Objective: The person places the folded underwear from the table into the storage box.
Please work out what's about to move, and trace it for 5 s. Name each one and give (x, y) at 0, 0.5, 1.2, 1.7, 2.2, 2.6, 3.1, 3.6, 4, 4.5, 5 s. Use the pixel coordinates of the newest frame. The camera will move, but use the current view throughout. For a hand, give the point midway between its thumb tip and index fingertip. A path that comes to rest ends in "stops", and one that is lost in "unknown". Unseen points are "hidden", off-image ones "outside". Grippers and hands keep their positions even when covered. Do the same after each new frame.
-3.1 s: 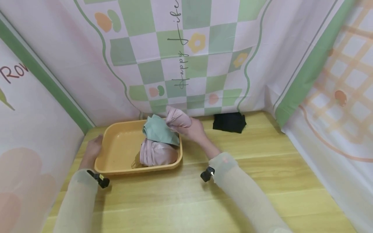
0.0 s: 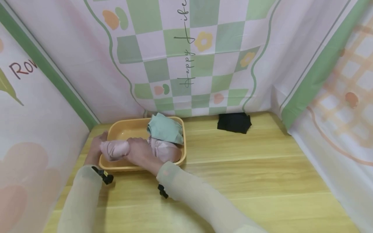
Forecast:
folded pink satin underwear: (116, 150) (125, 156) stops
right hand: (133, 151) (132, 151) (130, 152) (132, 146) (139, 139) (150, 135) (167, 129) (179, 125) (186, 123) (199, 124) (211, 123)

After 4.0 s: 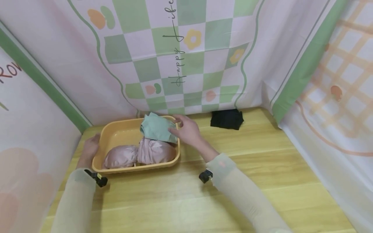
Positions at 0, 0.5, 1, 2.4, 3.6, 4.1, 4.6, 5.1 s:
right hand: (179, 122) (192, 122) (203, 120) (228, 116) (236, 116) stops

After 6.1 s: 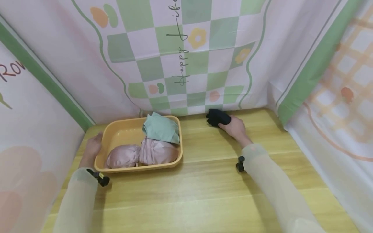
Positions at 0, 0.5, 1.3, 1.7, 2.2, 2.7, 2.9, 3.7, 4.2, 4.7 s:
folded black underwear: (219, 118) (215, 115) (210, 113) (207, 113) (205, 112) (200, 113) (199, 113) (193, 112) (189, 113) (183, 115)
right hand: (231, 121) (226, 119) (221, 117) (219, 118) (216, 118) (212, 118) (211, 118) (205, 118) (201, 119) (195, 120)

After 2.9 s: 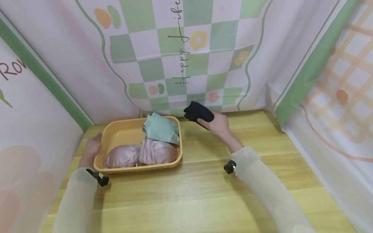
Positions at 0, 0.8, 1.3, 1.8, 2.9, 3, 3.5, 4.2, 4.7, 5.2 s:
folded black underwear: (199, 113) (193, 113) (189, 114) (183, 115) (171, 118) (170, 117) (164, 118) (153, 117) (146, 118) (138, 120)
right hand: (210, 119) (205, 119) (200, 119) (195, 121) (183, 124) (182, 125) (176, 124) (166, 121) (159, 121) (153, 125)

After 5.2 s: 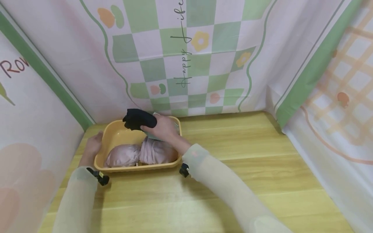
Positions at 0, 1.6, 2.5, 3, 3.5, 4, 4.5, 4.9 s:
folded black underwear: (139, 120) (123, 127) (125, 135) (126, 136) (128, 136) (128, 137) (133, 137) (133, 137)
left hand: (109, 132) (109, 131) (109, 131) (110, 132) (110, 129) (112, 125) (120, 121) (127, 120)
right hand: (154, 125) (139, 128) (139, 129) (139, 134) (141, 134) (143, 135) (148, 133) (154, 131)

